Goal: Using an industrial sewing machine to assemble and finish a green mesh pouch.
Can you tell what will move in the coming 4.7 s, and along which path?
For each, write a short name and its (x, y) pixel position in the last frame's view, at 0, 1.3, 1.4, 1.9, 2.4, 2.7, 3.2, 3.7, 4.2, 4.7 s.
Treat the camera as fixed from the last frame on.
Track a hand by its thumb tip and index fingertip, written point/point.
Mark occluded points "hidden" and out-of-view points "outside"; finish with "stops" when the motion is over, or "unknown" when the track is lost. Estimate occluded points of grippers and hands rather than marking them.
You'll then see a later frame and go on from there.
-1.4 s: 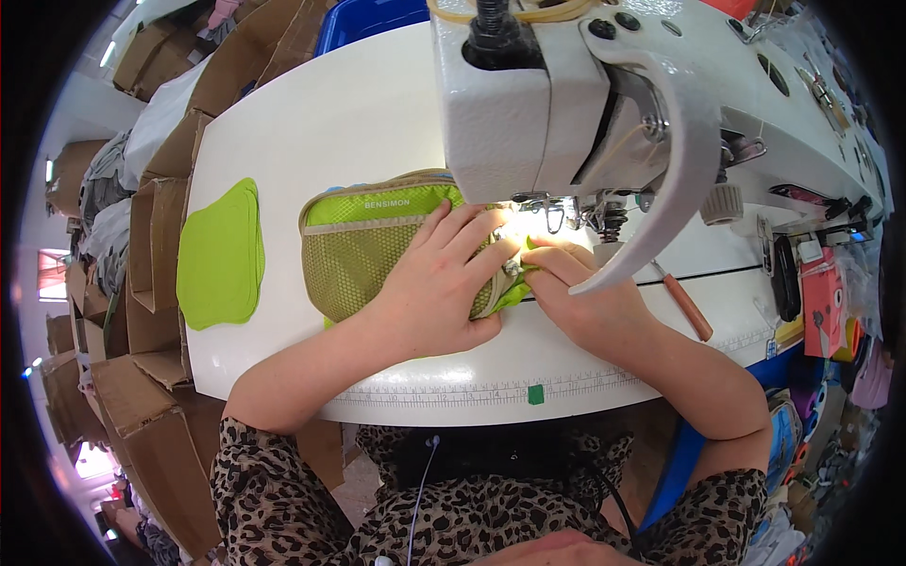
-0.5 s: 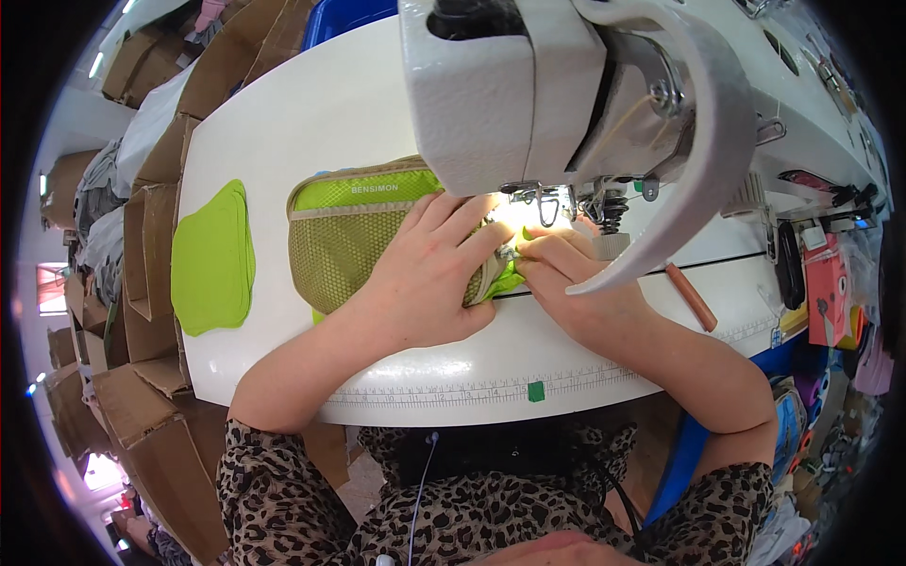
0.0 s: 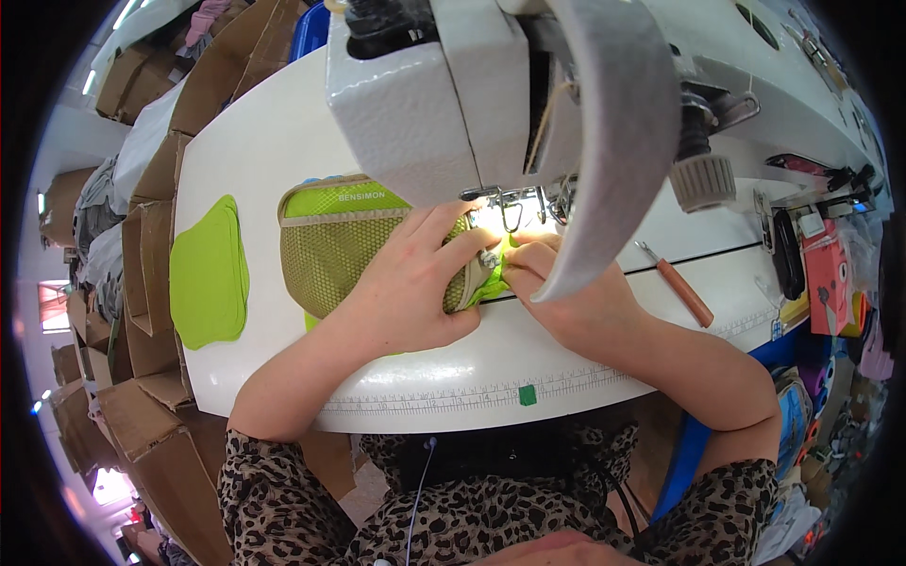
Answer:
green mesh pouch with beige trim: (379, 255) (380, 240) (379, 242) (382, 233) (389, 237) (382, 239) (387, 236) (393, 238) (385, 239) (382, 240)
left hand: (466, 303)/(487, 244) (466, 295)/(483, 238) (467, 294)/(484, 237) (473, 287)/(488, 233) (482, 285)/(497, 230) (480, 286)/(494, 232) (490, 278)/(500, 225) (490, 275)/(502, 221) (492, 280)/(496, 220) (450, 290)/(492, 251)
right hand: (525, 290)/(519, 279) (528, 285)/(526, 273) (530, 284)/(527, 272) (536, 272)/(527, 262) (537, 267)/(530, 260) (536, 270)/(529, 263) (537, 263)/(535, 251) (534, 257)/(534, 250) (532, 262)/(534, 253) (533, 288)/(531, 265)

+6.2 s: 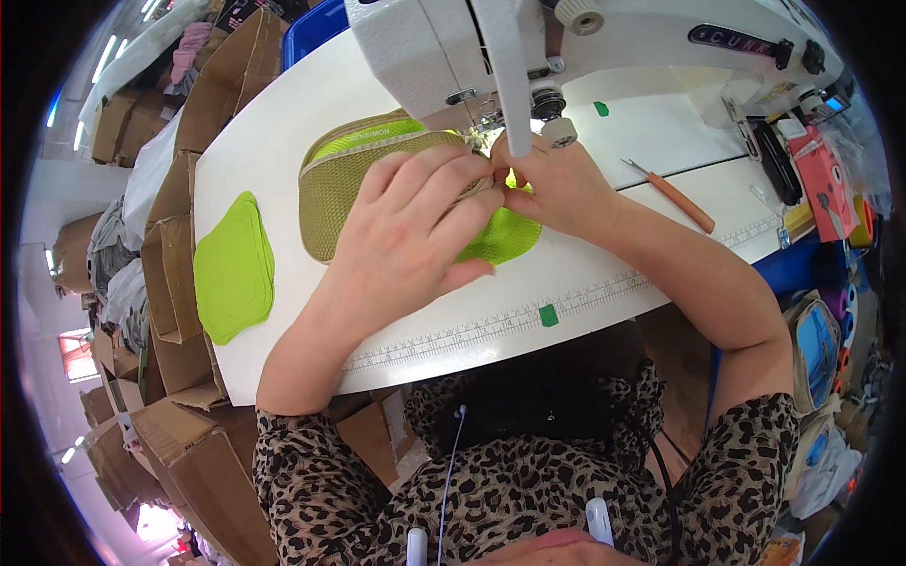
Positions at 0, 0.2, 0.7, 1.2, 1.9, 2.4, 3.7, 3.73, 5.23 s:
green mesh pouch with beige trim: (396, 194) (396, 194) (394, 196) (392, 184) (395, 212) (386, 197) (384, 211) (386, 213) (392, 221)
left hand: (470, 236)/(483, 197) (457, 208)/(472, 178) (459, 207)/(467, 199) (450, 208)/(463, 191) (499, 326)/(509, 301) (481, 267)/(492, 239) (515, 338)/(519, 274) (515, 338)/(518, 274) (503, 340)/(516, 285)
right hand: (492, 189)/(497, 170) (496, 192)/(496, 170) (485, 208)/(483, 183) (484, 193)/(481, 181) (520, 233)/(516, 220) (525, 250)/(523, 234) (516, 257)/(503, 239) (520, 256)/(509, 240) (536, 270)/(521, 247)

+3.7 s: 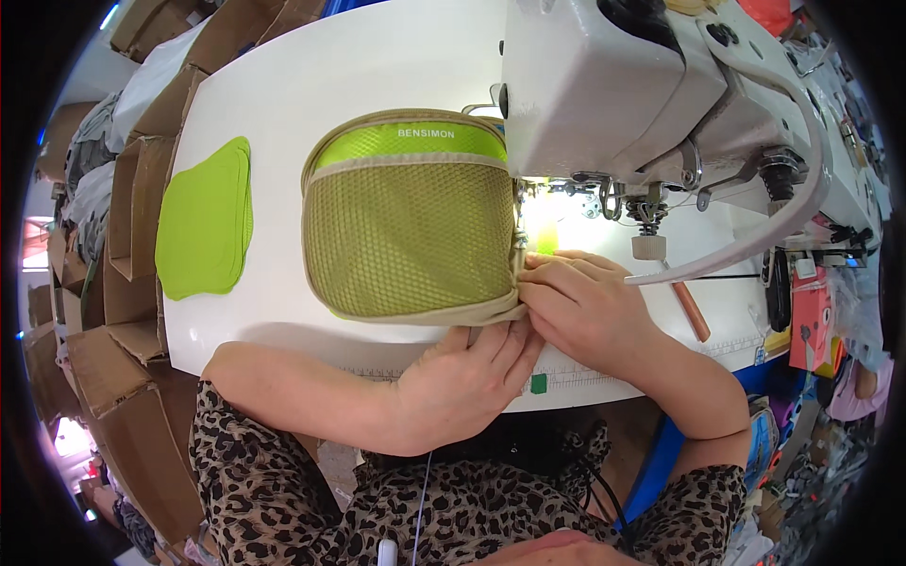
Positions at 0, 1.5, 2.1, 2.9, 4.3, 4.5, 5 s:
green mesh pouch with beige trim: (412, 219) (419, 232) (425, 233) (423, 212) (430, 196) stops
left hand: (507, 384)/(530, 326) (499, 387)/(529, 338) (499, 323)/(526, 262) (507, 295)/(536, 251) (514, 260)/(527, 245) stops
right hand: (540, 311)/(536, 294) (552, 329)/(547, 305) (552, 314)/(547, 302) (555, 298)/(548, 282) (572, 275)/(551, 261) (573, 276)/(555, 261) (578, 281)/(554, 259)

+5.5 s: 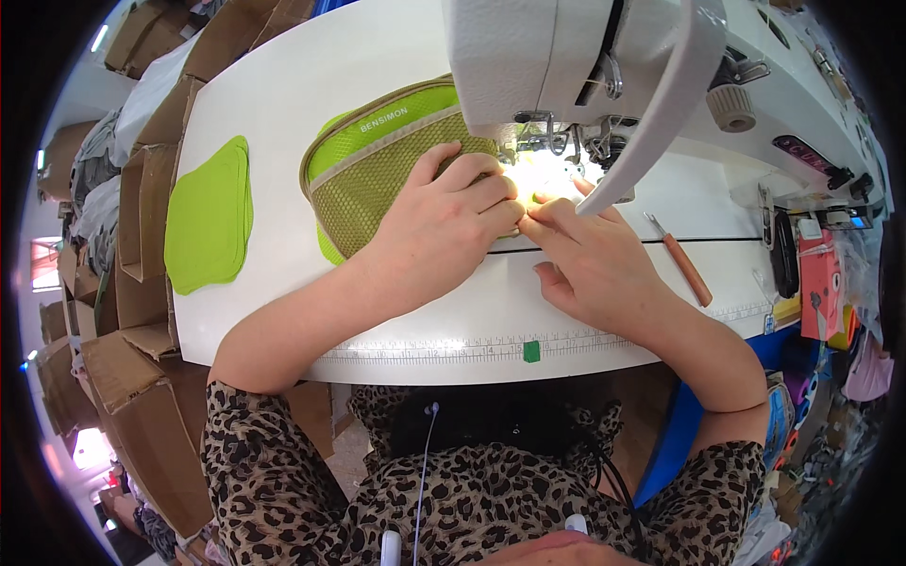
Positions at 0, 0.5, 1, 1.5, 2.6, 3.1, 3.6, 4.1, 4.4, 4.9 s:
green mesh pouch with beige trim: (403, 170) (405, 166) (405, 170) (403, 154) (416, 144) (409, 143) (416, 117) (414, 146) (402, 134) (405, 143)
left hand: (490, 226)/(507, 212) (495, 230)/(511, 213) (498, 233)/(513, 211) (496, 206)/(512, 190) (479, 176)/(502, 164) (469, 178)/(491, 161) (473, 187)/(485, 166) (456, 183)/(466, 177) (476, 175)/(484, 164) (494, 169)/(484, 158)
right hand: (551, 272)/(524, 229) (553, 275)/(528, 231) (554, 266)/(534, 231) (564, 239)/(536, 203) (553, 227)/(525, 188) (552, 232)/(532, 209) (549, 229)/(517, 187) (542, 228)/(529, 196) (480, 291)/(467, 235) (446, 303)/(444, 229)

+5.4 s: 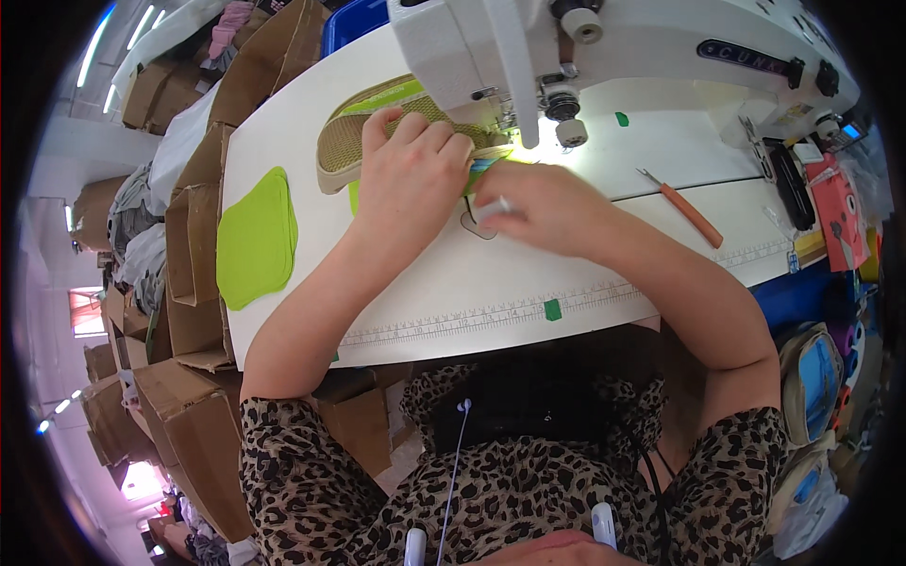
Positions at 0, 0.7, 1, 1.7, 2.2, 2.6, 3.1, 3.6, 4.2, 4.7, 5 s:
green mesh pouch with beige trim: (396, 139) (407, 137) (411, 113) (432, 152) (406, 182) (416, 188) (426, 169) (402, 189) (416, 198) (399, 132) (413, 136)
left hand: (462, 159)/(454, 157) (499, 240)/(517, 222) (492, 183)/(511, 151) (501, 199)/(500, 152) (491, 225)/(489, 172) unknown
right hand: (488, 230)/(480, 201) (514, 152)/(519, 142) (528, 140)/(533, 133) (539, 205)/(534, 192) (529, 226)/(521, 210) (543, 217)/(531, 201) (543, 211)/(525, 186) (535, 208)/(527, 201) (536, 224)/(529, 207) (534, 176)/(532, 159) (540, 167)/(537, 152)

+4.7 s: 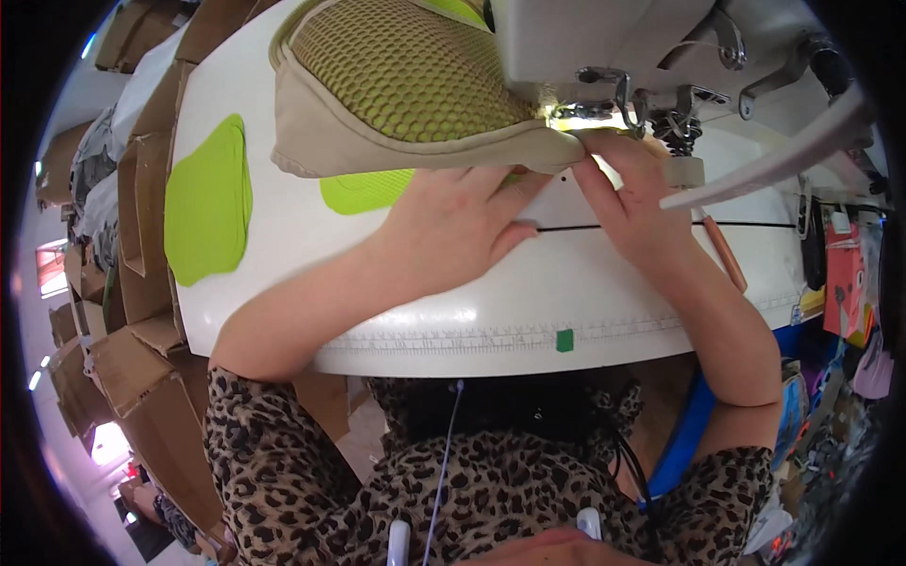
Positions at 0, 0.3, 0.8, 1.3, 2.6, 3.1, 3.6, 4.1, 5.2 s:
green mesh pouch with beige trim: (403, 85) (421, 92) (421, 147) (434, 145) (427, 130) (440, 139) (442, 145) (395, 150) (404, 141)
left hand: (528, 249)/(537, 198) (538, 246)/(557, 177) (526, 267)/(537, 213) (535, 274)/(553, 218) (529, 246)/(545, 199) (529, 238)/(551, 190) (538, 244)/(549, 192) (509, 238)/(521, 189) (488, 225)/(511, 189)
right hand: (569, 172)/(571, 151) (575, 160)/(576, 142) (547, 222)/(535, 190) (565, 215)/(551, 190) (559, 214)/(551, 190) (570, 216)/(562, 191) (566, 210)/(555, 179) (542, 225)/(535, 181) (542, 230)/(529, 188)

